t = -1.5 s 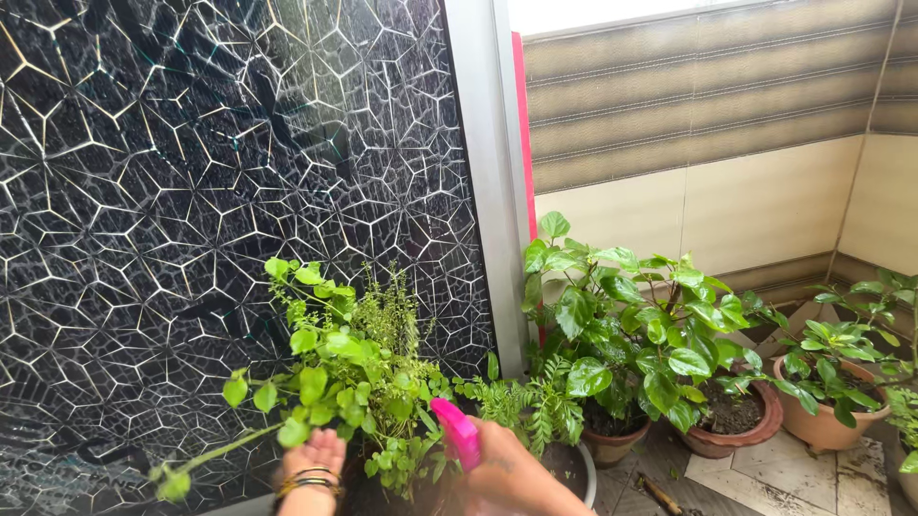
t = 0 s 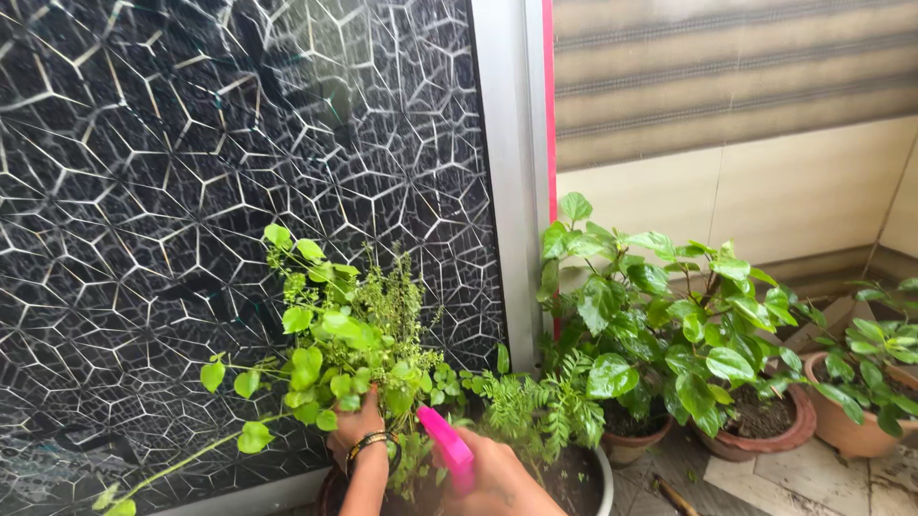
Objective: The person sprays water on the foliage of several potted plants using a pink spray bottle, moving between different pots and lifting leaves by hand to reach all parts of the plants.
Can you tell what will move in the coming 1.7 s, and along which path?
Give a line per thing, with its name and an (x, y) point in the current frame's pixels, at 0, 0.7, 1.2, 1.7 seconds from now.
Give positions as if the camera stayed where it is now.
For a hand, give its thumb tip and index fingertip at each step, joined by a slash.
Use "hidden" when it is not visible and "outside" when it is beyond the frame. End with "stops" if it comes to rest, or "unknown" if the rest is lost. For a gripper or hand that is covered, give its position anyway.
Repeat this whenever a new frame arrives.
pink spray bottle: (458, 467) (469, 507) (481, 493) outside
left hand: (374, 390)/(354, 403) (367, 418)/(361, 410) (398, 386)/(397, 378) (336, 449)/(344, 436)
right hand: (443, 498)/(439, 448) outside/(448, 477) outside/(466, 471) outside/(436, 473)

